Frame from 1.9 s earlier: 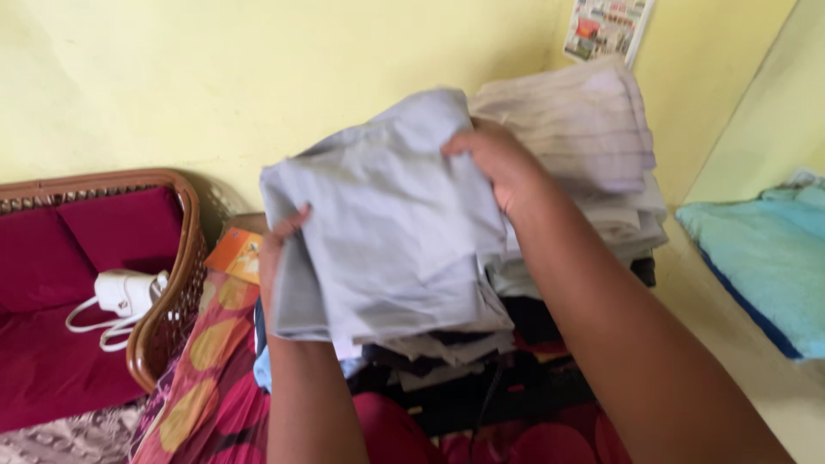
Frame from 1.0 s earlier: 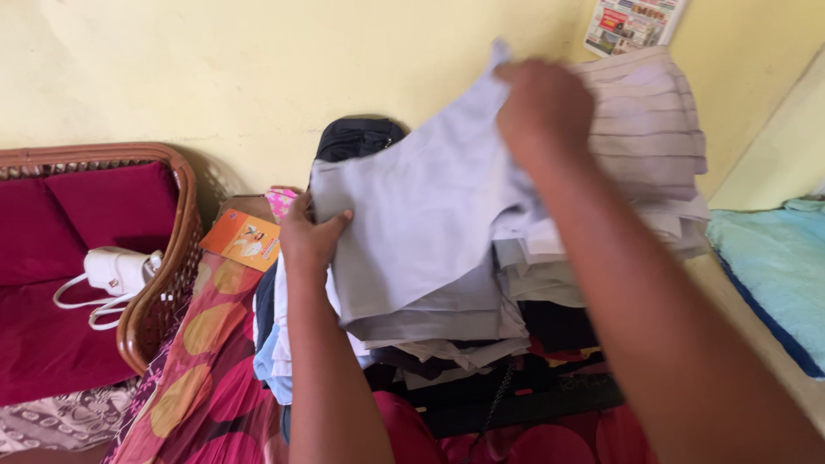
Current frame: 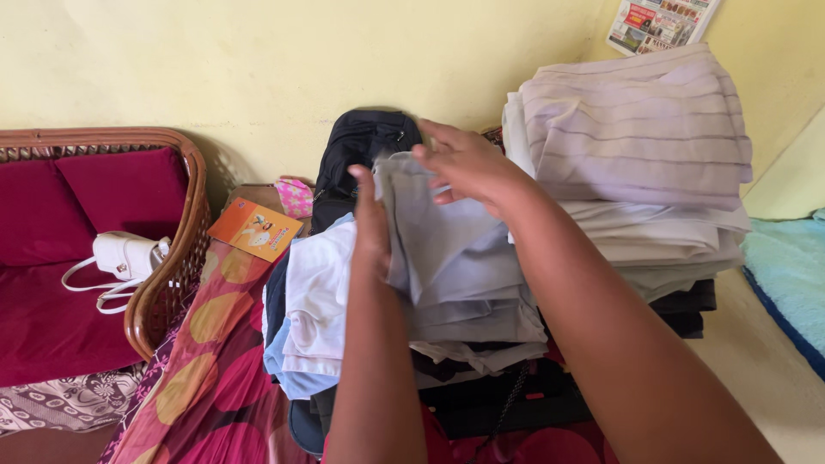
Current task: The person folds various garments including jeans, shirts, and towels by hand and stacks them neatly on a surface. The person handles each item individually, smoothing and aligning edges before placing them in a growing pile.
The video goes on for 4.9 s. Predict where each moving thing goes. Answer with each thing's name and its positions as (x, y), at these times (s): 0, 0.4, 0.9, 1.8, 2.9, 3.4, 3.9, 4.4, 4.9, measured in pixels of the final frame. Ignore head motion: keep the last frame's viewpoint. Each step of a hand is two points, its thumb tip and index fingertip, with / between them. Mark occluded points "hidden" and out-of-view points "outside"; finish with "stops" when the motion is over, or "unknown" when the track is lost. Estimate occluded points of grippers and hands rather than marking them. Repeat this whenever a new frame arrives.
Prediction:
light grey folded trousers: (451, 238) (441, 218) (444, 231) (464, 291) stops
left hand: (372, 172)/(418, 177) (400, 170)/(416, 165) (389, 196)/(383, 158) (441, 268)/(418, 215) outside outside outside outside outside
right hand: (417, 151)/(424, 131) (447, 350)/(426, 321) (443, 303)/(474, 283) (463, 283)/(462, 242) outside outside outside outside outside

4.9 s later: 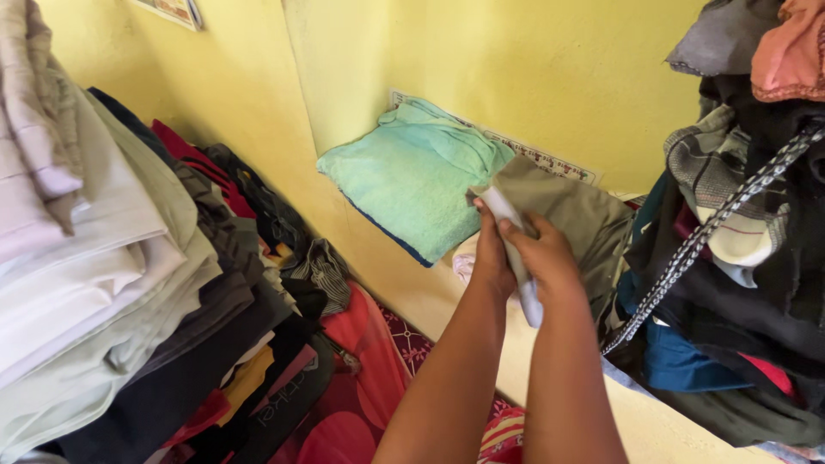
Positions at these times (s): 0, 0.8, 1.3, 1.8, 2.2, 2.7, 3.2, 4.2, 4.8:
grey buttoned garment: (561, 222) (565, 149) (443, 157) (222, 227) outside outside outside outside outside
left hand: (475, 206)/(515, 202) (508, 224)/(507, 211) (275, 261)/(335, 242) outside/(15, 339) outside outside outside outside outside
right hand: (501, 229)/(523, 212) (582, 176)/(605, 162) (485, 167)/(474, 144) (289, 278)/(290, 235) (149, 339)/(162, 288) outside outside outside outside

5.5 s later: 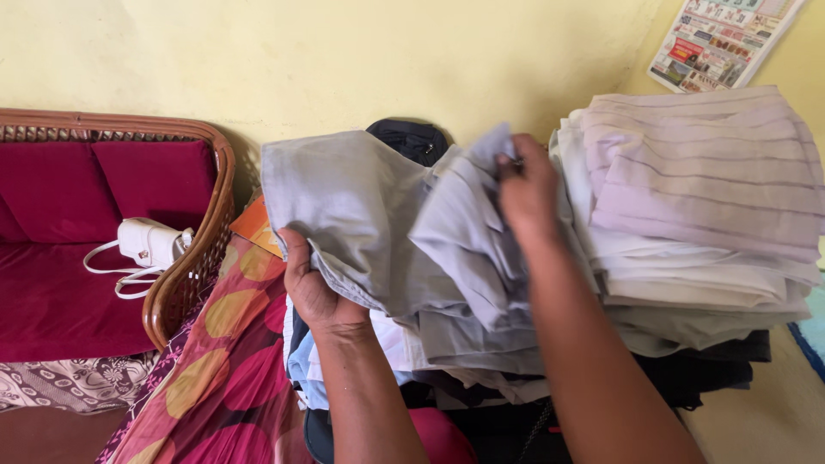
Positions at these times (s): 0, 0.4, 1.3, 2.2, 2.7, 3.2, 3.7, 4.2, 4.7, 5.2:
grey buttoned garment: (412, 229) (413, 242) (450, 238) (528, 297) stops
pale pink folded garment: outside outside outside outside outside outside outside outside outside (755, 347)
left hand: (282, 231)/(308, 201) (294, 227)/(328, 195) (488, 238)/(475, 225) (562, 271)/(533, 242) outside outside outside outside (813, 447)/(797, 386) (611, 308)/(608, 261)
right hand: (499, 158)/(501, 149) (461, 205)/(449, 184) (473, 257)/(471, 241) (533, 316)/(543, 268) outside outside outside outside outside (757, 397)/(757, 325)

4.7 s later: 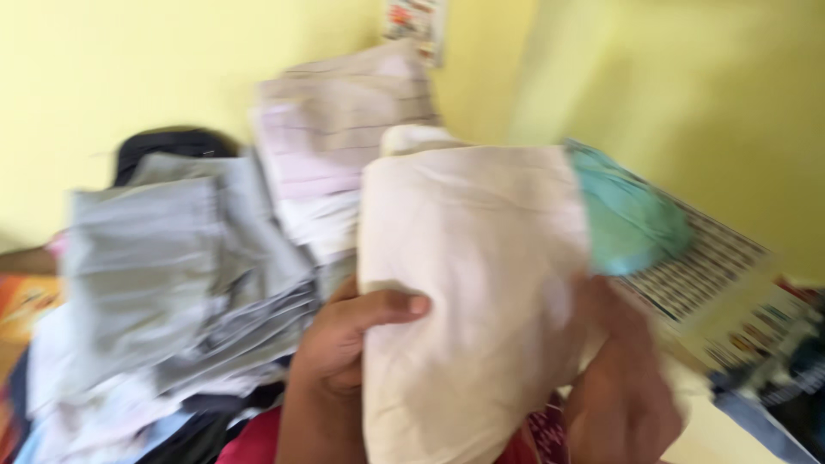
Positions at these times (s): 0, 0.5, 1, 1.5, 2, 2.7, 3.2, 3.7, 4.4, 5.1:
pale pink folded garment: (470, 290) (276, 254) (172, 201) (188, 217) (205, 229) stops
mint green towel with blue border: (625, 213) (625, 213) (625, 213) (625, 213) (625, 213) (625, 213) (625, 213) (625, 213) (594, 209) (596, 197)
left hand: (413, 305)/(434, 262) (219, 259)/(248, 215) (168, 253)/(124, 236) (199, 257)/(146, 236) (215, 249)/(176, 220) (213, 253)/(171, 222) (277, 243)/(263, 188) (501, 302)/(510, 243) (517, 328)/(523, 279) (518, 346)/(525, 300)
right hand: (566, 342)/(580, 292) (408, 282)/(415, 225) (241, 191)/(249, 148) (260, 240)/(250, 179) (227, 245)/(226, 204) (229, 251)/(218, 215) (284, 237)/(253, 191) (556, 214)/(564, 188) (607, 249)/(590, 276) (629, 213)/(626, 207)

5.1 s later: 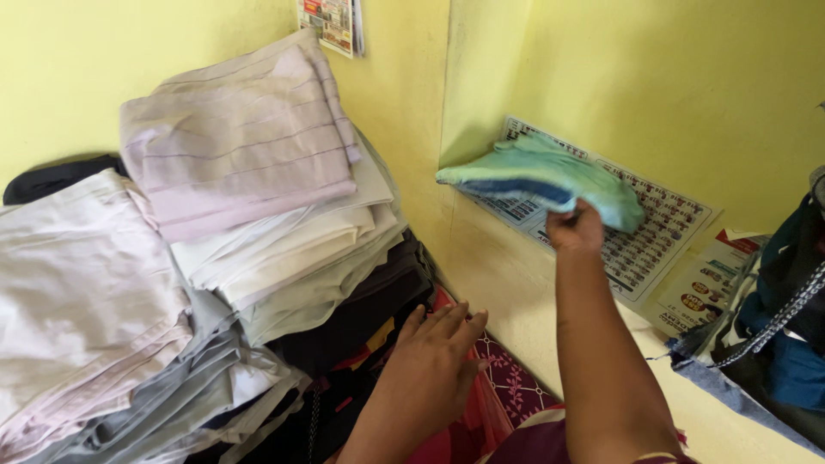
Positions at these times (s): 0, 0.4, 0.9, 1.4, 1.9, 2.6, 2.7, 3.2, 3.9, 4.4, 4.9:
mint green towel with blue border: (541, 180) (596, 203) (619, 318) (500, 450) outside (508, 377) (515, 377) (546, 384) outside stops
left hand: (477, 365)/(479, 312) (475, 341)/(471, 337) (474, 318)/(486, 324) (460, 389)/(451, 364) (511, 392)/(502, 353) (479, 421)/(476, 408) (483, 417)/(478, 400) (487, 375)/(486, 341) (497, 441)/(491, 414) (772, 351)/(783, 298) outside
right hand: (574, 194)/(571, 188) (713, 155)/(704, 154) (726, 296)/(704, 283) (615, 461)/(611, 408) (593, 420)/(589, 369) (571, 407)/(578, 406) (566, 404)/(575, 404) (560, 462)/(596, 459) outside/(539, 461) (809, 340)/(816, 309) outside

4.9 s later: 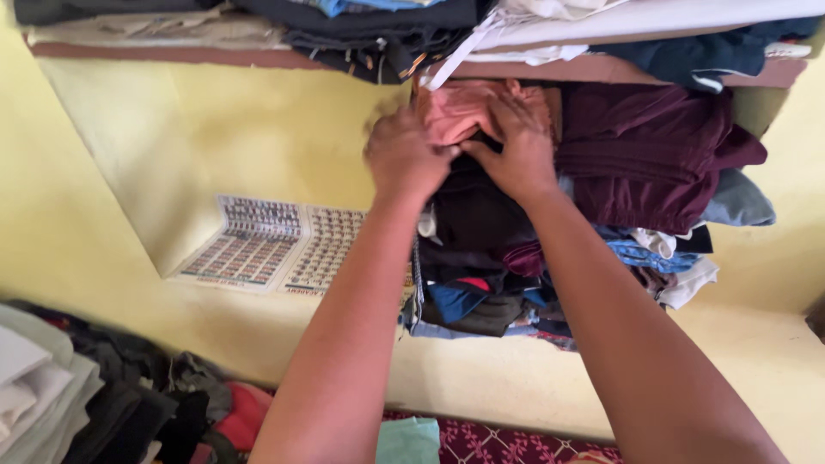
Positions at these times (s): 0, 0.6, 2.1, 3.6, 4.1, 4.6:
salmon and grey garment bundle: (470, 112) (459, 107) (453, 118) (499, 448) outside outside
left hand: (450, 156)/(410, 114) (416, 109)/(408, 96) (439, 80)/(438, 78) (470, 459)/(461, 445) (475, 434)/(474, 423) (470, 192)/(468, 165)
right hand: (468, 146)/(493, 95) (454, 135)/(476, 97) (458, 148)/(468, 100) outside outside/(483, 431) (534, 174)/(526, 155)

